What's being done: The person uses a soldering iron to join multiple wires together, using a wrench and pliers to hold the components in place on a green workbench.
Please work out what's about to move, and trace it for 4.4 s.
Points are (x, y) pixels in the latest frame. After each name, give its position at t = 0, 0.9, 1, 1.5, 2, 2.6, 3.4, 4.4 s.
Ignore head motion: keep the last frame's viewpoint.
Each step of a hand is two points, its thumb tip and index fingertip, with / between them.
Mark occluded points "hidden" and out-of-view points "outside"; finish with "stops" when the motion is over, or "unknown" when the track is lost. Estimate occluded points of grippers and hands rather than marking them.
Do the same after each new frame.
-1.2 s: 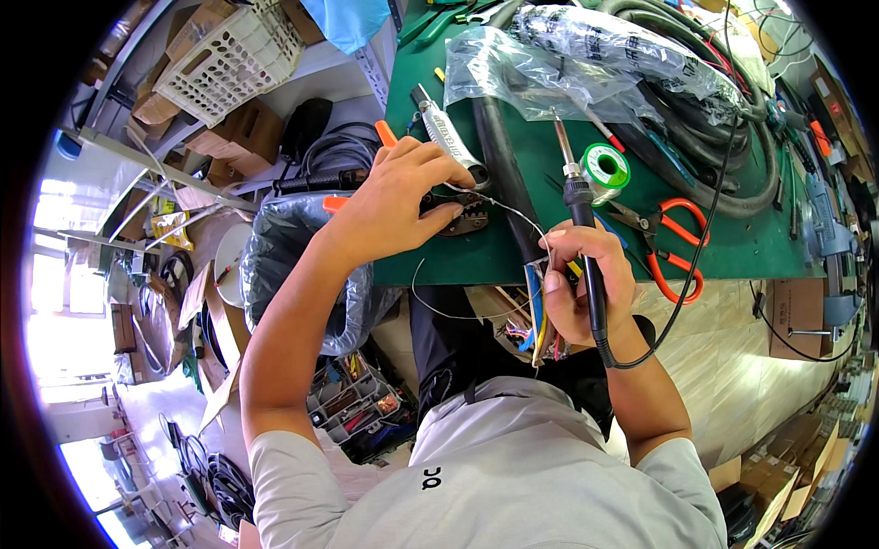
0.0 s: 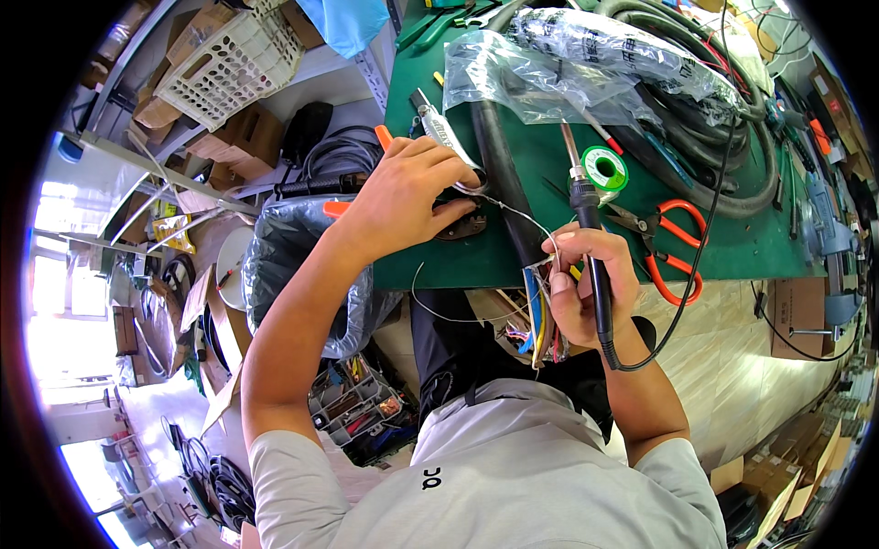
black soldering iron: (586, 213) (595, 209) (596, 205) (584, 200) (521, 199) (532, 202) (537, 198) (572, 218)
thin gray spliced wire: (500, 205) (474, 219) (473, 219) (471, 222) (464, 225) stops
length of solder wire: (445, 317) (445, 317) (445, 317) (445, 317) (445, 317) (445, 317) (445, 317) (442, 290)
left hand: (463, 207)/(468, 188) (428, 208)/(432, 198) (422, 207)/(427, 198) (415, 209)/(421, 201) (419, 204)/(424, 198) (432, 225)/(447, 214) (411, 209)/(411, 189) (430, 260)/(433, 267)
right hand: (558, 276)/(561, 237) (563, 260)/(568, 222) (562, 256)/(569, 217) (551, 250)/(554, 210) (511, 251)/(495, 220) (515, 245)/(504, 222) (512, 253)/(512, 218) (578, 224)/(580, 200)

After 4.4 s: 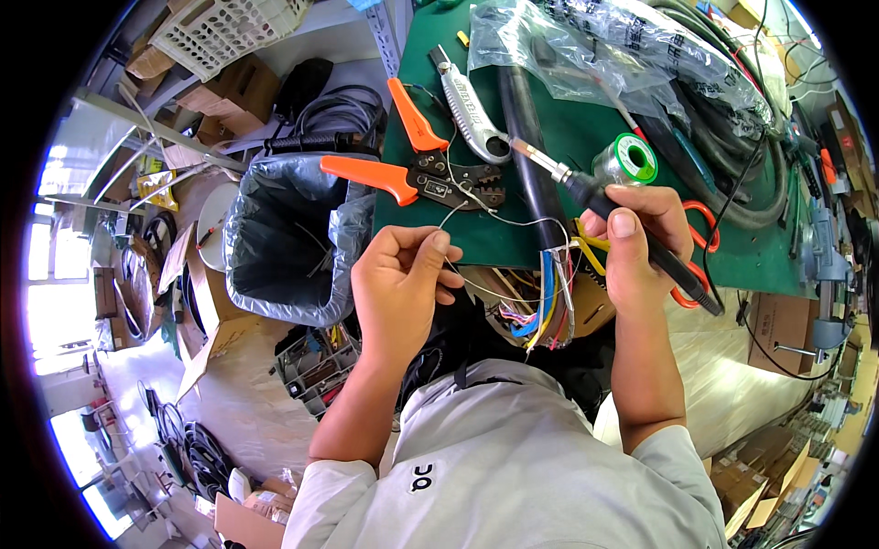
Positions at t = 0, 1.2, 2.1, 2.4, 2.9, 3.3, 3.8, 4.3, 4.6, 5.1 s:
black soldering iron: (604, 205) (557, 262) (551, 267) stops
length of solder wire: (452, 266) (455, 251) (457, 251) (457, 250) (457, 249) (459, 247) stops
left hand: (438, 231)/(439, 239) (458, 225)/(443, 238) (462, 229)/(449, 238) (461, 229)/(448, 238) (462, 234)/(448, 237) (463, 234)/(450, 236) (466, 232)/(453, 239) (474, 224)/(458, 236) stops
right hand: (612, 213)/(614, 188) (553, 275)/(568, 254) (544, 285)/(558, 263) (543, 283)/(557, 263) (544, 284)/(557, 262) (544, 286)/(559, 262) (543, 288)/(559, 265) (546, 288)/(560, 264) stops

